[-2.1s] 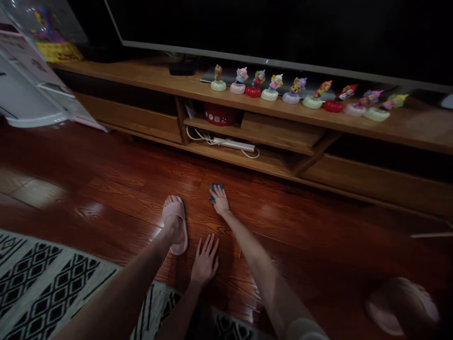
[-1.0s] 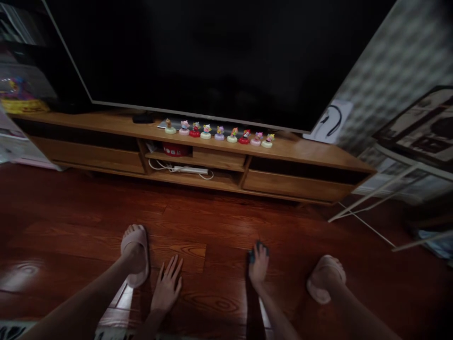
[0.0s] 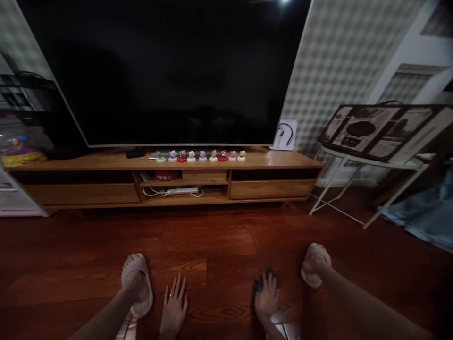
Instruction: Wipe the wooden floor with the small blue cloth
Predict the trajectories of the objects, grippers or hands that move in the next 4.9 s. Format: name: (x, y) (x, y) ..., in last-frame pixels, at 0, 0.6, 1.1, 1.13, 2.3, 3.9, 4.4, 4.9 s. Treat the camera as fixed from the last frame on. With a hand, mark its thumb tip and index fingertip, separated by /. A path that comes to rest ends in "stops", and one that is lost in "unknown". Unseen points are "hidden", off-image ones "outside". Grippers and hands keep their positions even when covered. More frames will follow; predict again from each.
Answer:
small blue cloth: (268, 282) (265, 289) (230, 312) (225, 317) (282, 298) (289, 309) (265, 297) (227, 314)
left hand: (188, 296)/(189, 278) (161, 274)/(164, 256) (160, 280)/(165, 263) (160, 280)/(165, 263) (155, 272)/(151, 257) unknown
right hand: (259, 292)/(261, 270) (184, 314)/(186, 301) (231, 334)/(221, 307) (229, 335)/(218, 309) (248, 297)/(253, 290) (267, 303)/(272, 297) (249, 302)/(254, 291) (223, 323)/(219, 303)

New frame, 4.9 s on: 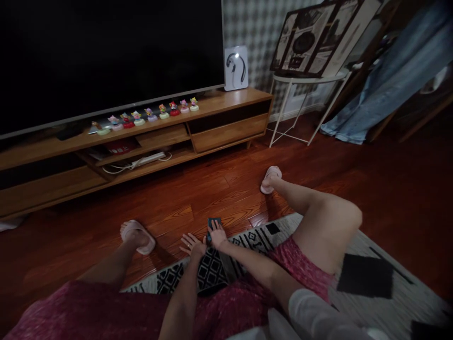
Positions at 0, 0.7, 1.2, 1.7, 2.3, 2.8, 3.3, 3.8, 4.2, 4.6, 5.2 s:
small blue cloth: (214, 229) (215, 216) (214, 218) (237, 199) (226, 198) (202, 227) (243, 199) (217, 208) (231, 205) (218, 215) (213, 219)
left hand: (152, 228)/(144, 222) (147, 220)/(141, 219) (198, 240)/(191, 236) (202, 235)/(188, 234) (202, 236)/(188, 234) (195, 235)/(188, 233) (149, 219)/(142, 219) (143, 218)/(135, 216) (148, 220)/(137, 212) (150, 223)/(139, 216) (151, 229)/(141, 222)
right hand: (211, 234)/(207, 226) (217, 212)/(220, 206) (212, 227)/(209, 216) (235, 206)/(235, 196) (229, 208)/(223, 199) (209, 235)/(198, 226) (240, 207)/(240, 195) (216, 219)/(207, 214) (225, 215)/(221, 205) (201, 239)/(190, 230) (203, 236)/(195, 227)

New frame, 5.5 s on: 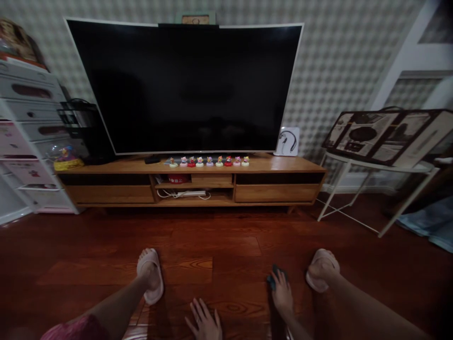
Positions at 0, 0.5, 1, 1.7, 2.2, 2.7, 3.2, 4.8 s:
small blue cloth: (277, 279) (243, 293) (281, 279) (213, 270) (271, 270) (219, 270) (261, 268) (212, 278)
left hand: (165, 269)/(160, 253) (166, 265)/(161, 255) (168, 264)/(162, 258) (172, 269)/(170, 254) unknown
right hand: (234, 305)/(233, 287) (236, 312)/(231, 287) (201, 320)/(196, 300) (198, 318)/(191, 296) (195, 325)/(192, 301) (226, 285)/(214, 268) (223, 297)/(222, 280) (202, 300)/(198, 283)

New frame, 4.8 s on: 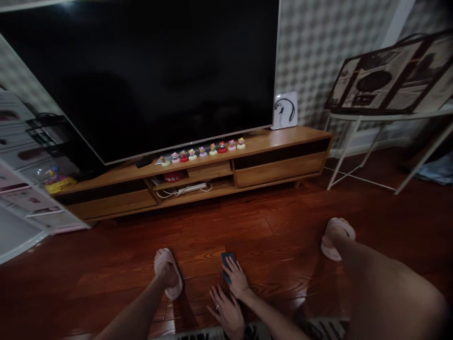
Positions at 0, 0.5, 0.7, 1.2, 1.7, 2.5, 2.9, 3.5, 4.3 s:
small blue cloth: (229, 265) (232, 264) (230, 262) (230, 265) (191, 266) (224, 258) (162, 263) (233, 252) (194, 284)
right hand: (223, 287)/(216, 273) (244, 256)/(242, 246) (261, 259)/(255, 246) (262, 262)/(257, 247) (260, 263)/(256, 247) (251, 258)/(257, 248) stops

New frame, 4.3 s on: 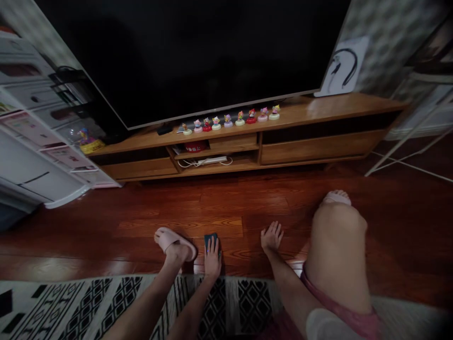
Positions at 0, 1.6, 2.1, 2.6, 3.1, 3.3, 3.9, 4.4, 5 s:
small blue cloth: (212, 244) (208, 226) (207, 225) (206, 225) (210, 227) (210, 231) (232, 227) (203, 221) (228, 220)
left hand: (193, 242)/(191, 234) (186, 220)/(181, 213) unknown
right hand: (266, 231)/(273, 223) (247, 233)/(250, 225) (262, 239)/(268, 231) (263, 239)/(269, 229) stops

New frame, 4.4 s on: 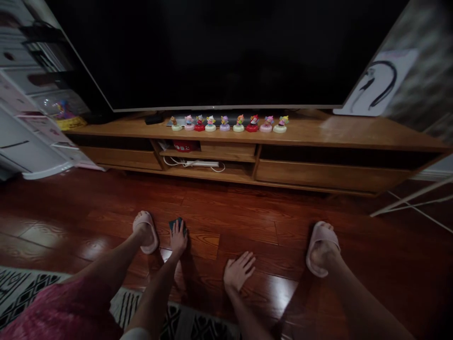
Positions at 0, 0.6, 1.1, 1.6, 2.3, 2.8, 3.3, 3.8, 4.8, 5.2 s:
small blue cloth: (178, 228) (205, 232) (194, 253) (170, 235) (196, 229) (195, 238) (178, 228) (209, 251) (211, 250) (172, 233)
left hand: (186, 228)/(183, 220) (209, 242)/(213, 229) (204, 259)/(201, 244) (178, 240)/(179, 228) (198, 238)/(202, 226) (203, 244)/(203, 233) (184, 233)/(186, 223) (215, 258)/(215, 244) (216, 263)/(220, 246) (178, 239)/(179, 228)
right hand: (235, 261)/(247, 252) (235, 260)/(249, 251) (235, 259)/(249, 251) (235, 259)/(247, 249) (266, 237)/(268, 229) (291, 223)/(296, 216) (240, 249)/(247, 246) (231, 254)/(239, 249) (236, 257)/(247, 250) (235, 258)/(247, 251)

